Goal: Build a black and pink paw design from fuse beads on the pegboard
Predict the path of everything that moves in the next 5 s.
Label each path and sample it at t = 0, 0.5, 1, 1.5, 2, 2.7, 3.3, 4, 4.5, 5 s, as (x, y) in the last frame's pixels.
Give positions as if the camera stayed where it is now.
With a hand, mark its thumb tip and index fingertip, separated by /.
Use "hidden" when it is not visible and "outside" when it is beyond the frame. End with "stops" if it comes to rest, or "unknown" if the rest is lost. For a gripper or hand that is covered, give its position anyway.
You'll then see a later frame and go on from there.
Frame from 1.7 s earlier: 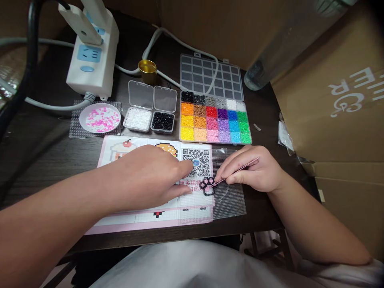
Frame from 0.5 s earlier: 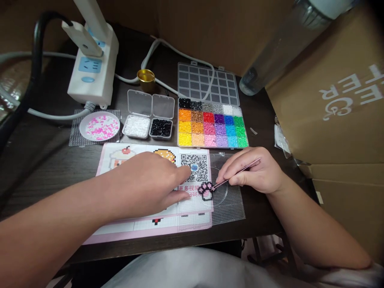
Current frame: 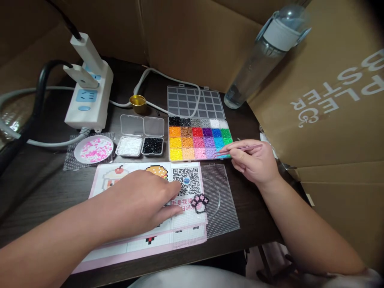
pink tweezers: (238, 150) (241, 143) (238, 143) (232, 147) (248, 136) (251, 138) (225, 154) stops
left hand: (177, 205)/(163, 205) (175, 203)/(164, 204) (176, 203)/(180, 180) (174, 202)/(179, 178) (171, 203)/(177, 179) (170, 203)/(172, 183) (167, 201)/(176, 176) stops
right hand: (228, 150)/(224, 150) (230, 140)/(225, 142) (225, 141)/(220, 144) (219, 146)/(214, 147) (238, 131)/(235, 135) (240, 133)/(237, 132) (211, 154)/(206, 153) (211, 155)/(205, 154) (210, 154)/(205, 155) (212, 152)/(207, 153)

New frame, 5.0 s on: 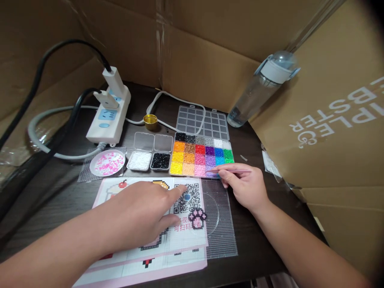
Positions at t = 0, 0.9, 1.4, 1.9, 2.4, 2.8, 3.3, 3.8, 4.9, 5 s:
pink tweezers: (229, 171) (225, 206) (224, 207) (224, 207) (224, 208) (226, 190) (230, 172) (228, 174) (226, 208) (225, 208)
right hand: (217, 170)/(213, 170) (213, 219)/(210, 219) (211, 218)/(208, 218) (211, 219)/(207, 218) (210, 220)/(208, 218) (214, 192)/(210, 190) (217, 171)/(212, 170) (215, 174)/(211, 172) (215, 221)/(213, 221) (214, 221)/(213, 221)

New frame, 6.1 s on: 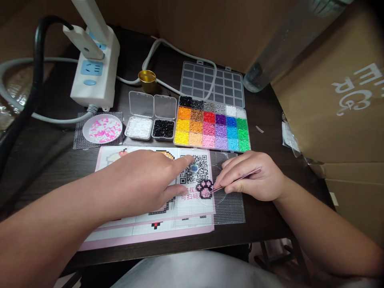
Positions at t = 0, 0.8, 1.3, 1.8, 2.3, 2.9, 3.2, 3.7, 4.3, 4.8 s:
pink tweezers: (236, 180) (243, 144) (240, 142) (240, 143) (244, 163) (236, 179) (235, 180) (235, 179) (236, 179) (244, 151)
right hand: (221, 194)/(218, 193) (228, 143)/(223, 141) (227, 141)/(222, 139) (226, 141)/(221, 140) (231, 168)/(229, 165) (221, 193)/(217, 191) (220, 193)/(218, 191) (220, 194)/(217, 193) (221, 194)/(217, 192) (234, 156)/(229, 154)

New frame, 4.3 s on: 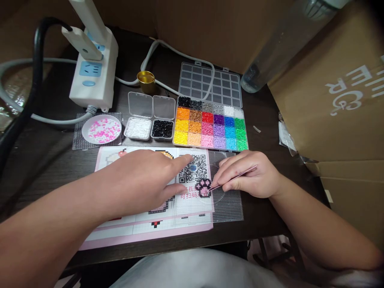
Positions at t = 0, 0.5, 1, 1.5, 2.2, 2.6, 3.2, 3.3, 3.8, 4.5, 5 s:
pink tweezers: (233, 178) (241, 150) (240, 136) (238, 136) (243, 158) (237, 176) (235, 177) (235, 177) (236, 173) (238, 141) (238, 141)
right hand: (219, 192)/(216, 190) (231, 155)/(227, 153) (225, 135)/(221, 133) (223, 134)/(218, 134) (228, 162)/(227, 161) (222, 187)/(219, 185) (220, 189)/(217, 188) (221, 189)/(217, 188) (223, 186)/(220, 182) (224, 140)/(219, 140) (224, 139)/(219, 139)

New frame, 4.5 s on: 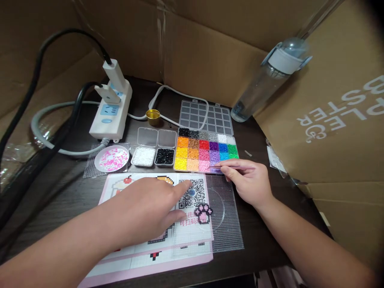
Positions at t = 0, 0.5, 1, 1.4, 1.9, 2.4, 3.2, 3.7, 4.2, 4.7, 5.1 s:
pink tweezers: (233, 167) (233, 167) (233, 199) (231, 201) (232, 201) (232, 201) (232, 202) (239, 163) (233, 167) stops
right hand: (221, 166)/(217, 166) (221, 166)/(217, 165) (224, 213)/(221, 210) (219, 214)/(218, 212) (219, 213)/(218, 213) (220, 214)/(218, 212) (219, 214)/(219, 212) (227, 163)/(222, 161) (220, 165)/(216, 164) stops

